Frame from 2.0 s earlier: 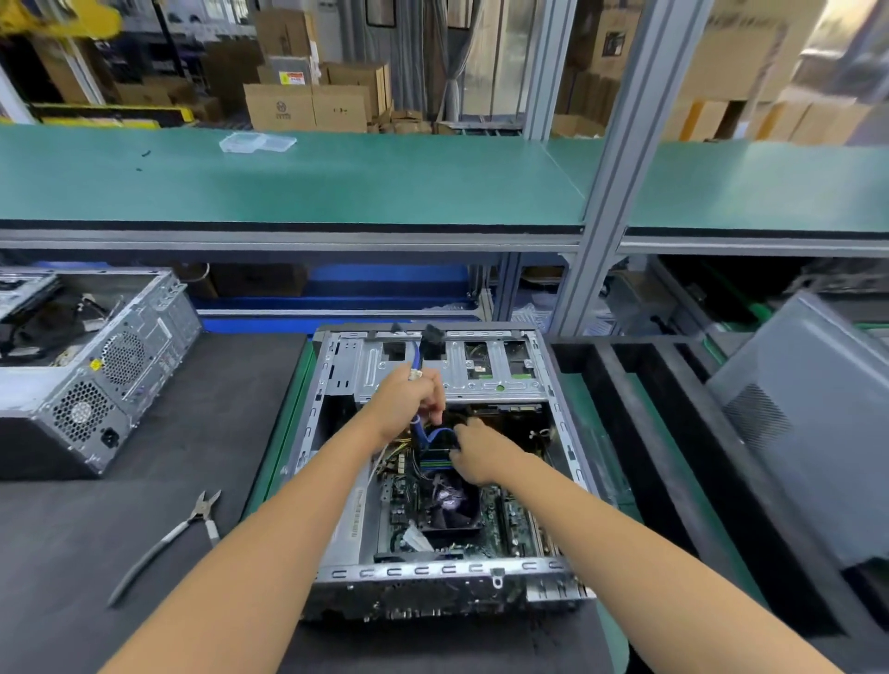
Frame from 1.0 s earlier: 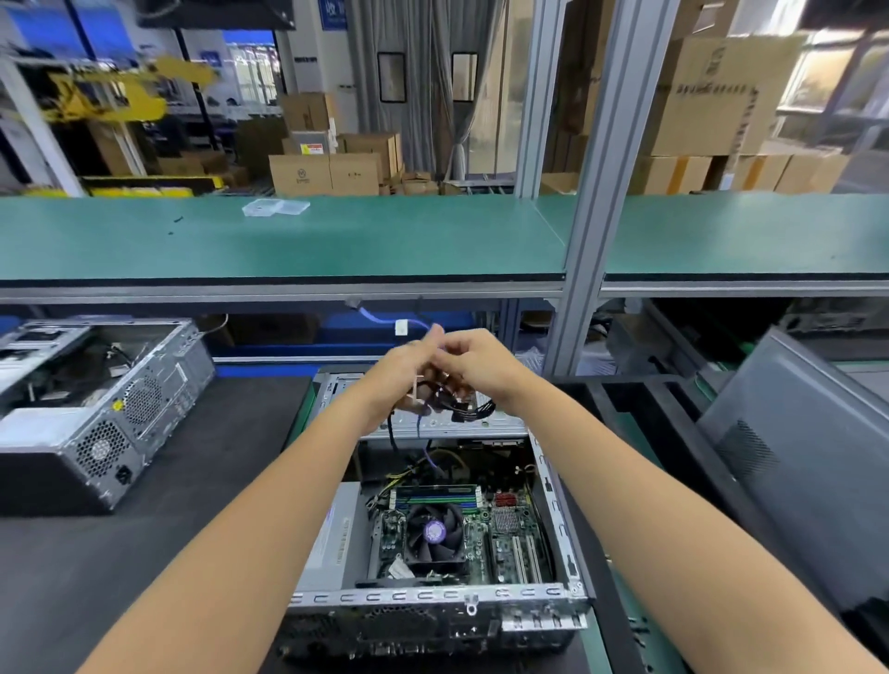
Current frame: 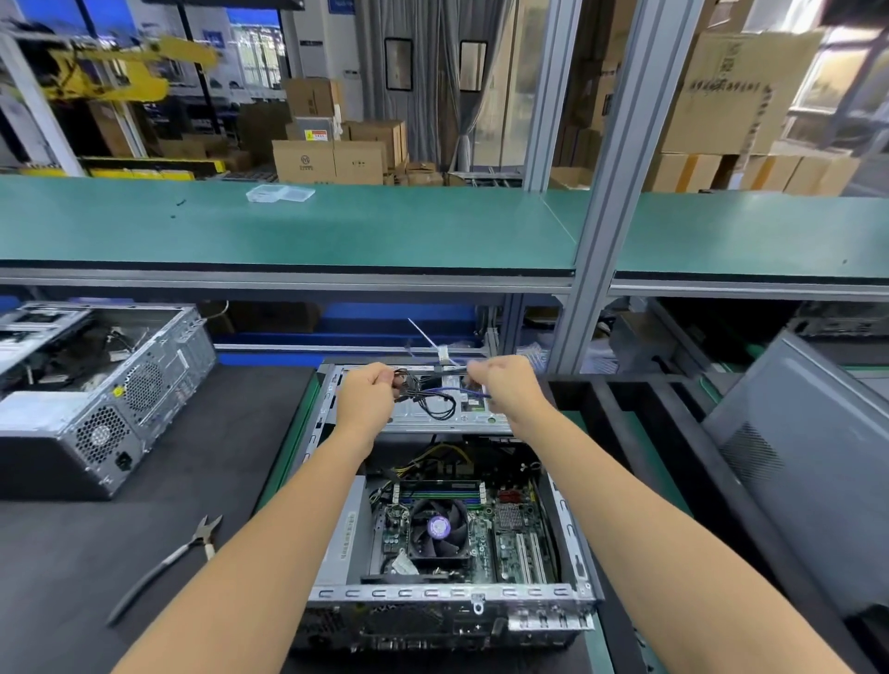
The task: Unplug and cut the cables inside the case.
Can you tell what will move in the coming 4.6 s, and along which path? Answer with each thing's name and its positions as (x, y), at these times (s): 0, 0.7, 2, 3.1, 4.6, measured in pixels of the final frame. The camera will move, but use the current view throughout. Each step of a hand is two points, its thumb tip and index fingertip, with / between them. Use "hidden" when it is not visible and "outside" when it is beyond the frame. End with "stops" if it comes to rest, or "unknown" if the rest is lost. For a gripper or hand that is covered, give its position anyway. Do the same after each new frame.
blue and black cable bundle: (433, 393) (425, 392) (350, 460) (235, 506) (430, 423)
grey-handled cutting pliers: (185, 550) (185, 550) (185, 550) (211, 569) (432, 408)
left hand: (382, 371)/(401, 386) (402, 416)/(427, 406) (347, 411)/(343, 420) (216, 534)/(181, 526) (451, 366)/(432, 376)
right hand: (472, 365)/(469, 387) (464, 383)/(448, 377) (351, 419)/(334, 426) (217, 478)/(227, 461) (427, 393)/(416, 399)

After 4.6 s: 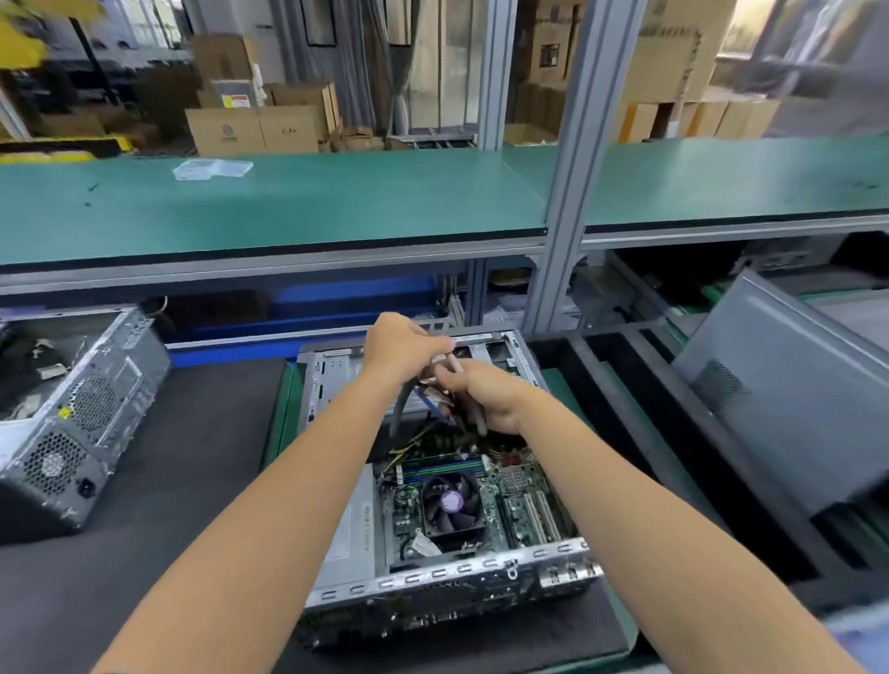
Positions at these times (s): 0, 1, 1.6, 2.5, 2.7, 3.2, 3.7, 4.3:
blue and black cable bundle: (436, 400) (460, 391) (406, 370) (417, 374) (417, 372) (416, 370) stops
grey-handled cutting pliers: (438, 385) (462, 345) (455, 344) (454, 409) stops
left hand: (451, 339)/(431, 352) (450, 377)/(462, 375) (413, 365)/(411, 371) (429, 376)/(429, 374) (427, 377)/(429, 369) (423, 378)/(427, 364) (412, 373)/(417, 359) (409, 363)/(415, 365)
right hand: (430, 370)/(418, 377) (461, 323)/(431, 326) (454, 330)/(433, 334) (439, 393)/(437, 415) (440, 393)/(438, 416) (433, 387)/(419, 401) (430, 383)/(424, 405) (435, 386)/(430, 412)

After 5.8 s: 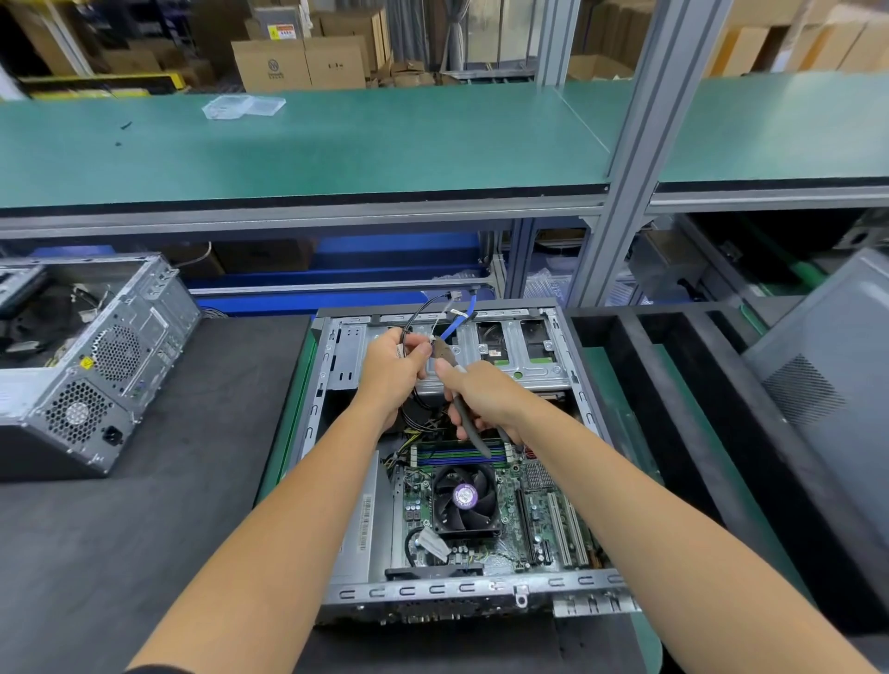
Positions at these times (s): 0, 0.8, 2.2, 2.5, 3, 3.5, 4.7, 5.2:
blue and black cable bundle: (428, 350) (428, 347) (432, 349) (433, 342) (406, 311) (394, 267) (512, 341) (701, 363)
grey-handled cutting pliers: (460, 396) (468, 394) (510, 382) (511, 380) (530, 354) (528, 330) (565, 311) (785, 305)
left hand: (423, 346)/(424, 345) (429, 349)/(430, 347) (426, 352)/(432, 350) (437, 341)/(433, 351) (409, 304)/(423, 326) (385, 250)/(401, 270) (503, 259)/(517, 290) (690, 285)/(723, 297)
right hand: (434, 358)/(447, 397) (435, 380)/(444, 394) (473, 401)/(491, 395) (481, 388)/(478, 381) (502, 351)/(496, 352) (500, 339)/(494, 339) (523, 298)/(519, 318) (701, 318)/(721, 329)

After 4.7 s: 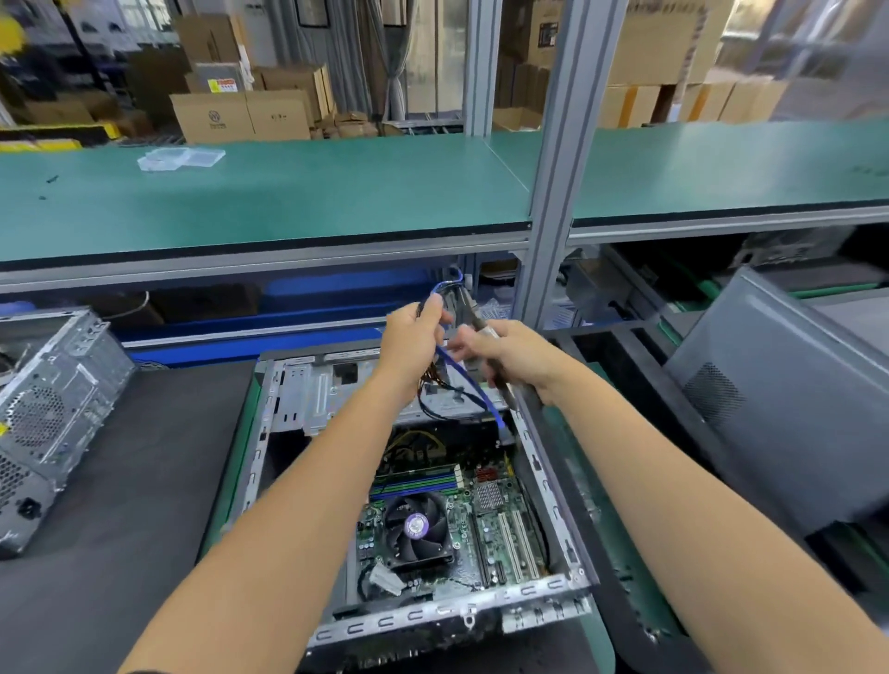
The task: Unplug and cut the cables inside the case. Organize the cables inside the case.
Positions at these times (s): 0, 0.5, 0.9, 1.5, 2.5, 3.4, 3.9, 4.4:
blue and black cable bundle: (451, 368) (619, 375) (606, 410) (596, 433) (568, 414) (575, 434) stops
grey-handled cutting pliers: (482, 336) (662, 319) (678, 411) (659, 407) (579, 467) stops
yellow and black power wires: (413, 443) (413, 443) (413, 443) (413, 443) (413, 443) (413, 443) (413, 443) (421, 462)
left hand: (434, 293)/(448, 320) (602, 306)/(630, 315) (600, 388)/(612, 393) (615, 358)/(624, 383) (537, 376)/(548, 378) (532, 363)/(541, 373) (437, 369)/(441, 380) (411, 461)/(407, 462)
right hand: (452, 328)/(452, 346) (613, 335)/(630, 343) (626, 406)/(634, 405) (613, 382)/(608, 398) (562, 445)/(574, 447) (560, 362)/(552, 363) (451, 363)/(441, 362) (429, 454)/(430, 458)

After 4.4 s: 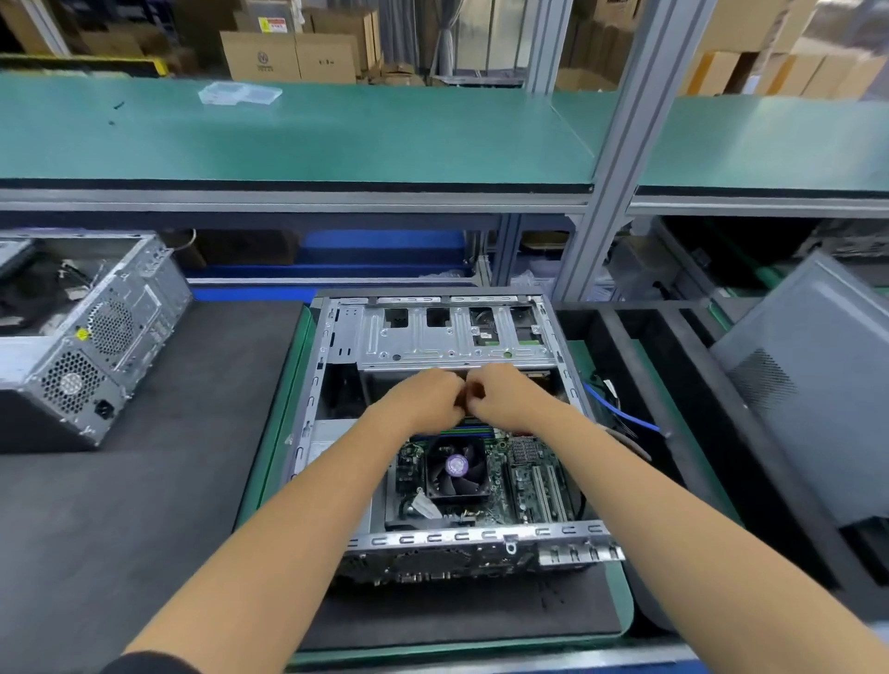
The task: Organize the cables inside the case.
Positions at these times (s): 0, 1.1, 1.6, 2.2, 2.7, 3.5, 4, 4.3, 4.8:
yellow and black power wires: (464, 409) (475, 396) (468, 398) (466, 398) (464, 398) (462, 389) (460, 391) (464, 392) (457, 388)
left hand: (456, 405)/(451, 406) (461, 411)/(454, 403) (443, 397)/(445, 403) (440, 413)/(464, 412) (439, 416)/(464, 418) (465, 419)/(461, 423) (454, 414)/(454, 414) (454, 417)/(448, 422) (451, 416)/(448, 424)
right hand: (474, 400)/(475, 403) (497, 412)/(498, 406) (488, 406)/(487, 411) (484, 405)/(483, 408) (482, 404)/(483, 408) (494, 413)/(498, 420) (482, 401)/(486, 406) (478, 399)/(483, 412) (478, 401)/(481, 412)

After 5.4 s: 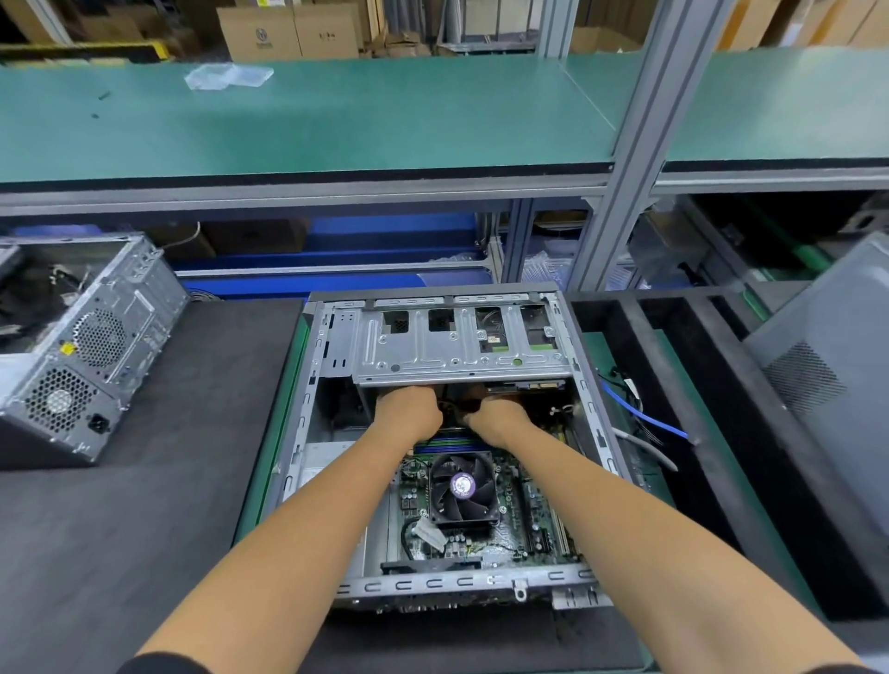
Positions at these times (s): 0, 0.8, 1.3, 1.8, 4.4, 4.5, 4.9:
yellow and black power wires: (453, 411) (448, 410) (449, 405) (431, 418) hidden hidden hidden
left hand: (426, 406)/(423, 414) (420, 412)/(422, 411) (421, 415)/(422, 413) (391, 426)/(392, 429) unknown
right hand: (463, 413)/(483, 418) (461, 417)/(461, 404) (458, 416)/(464, 419) (493, 437)/(487, 413) (484, 428)/(490, 446) stops

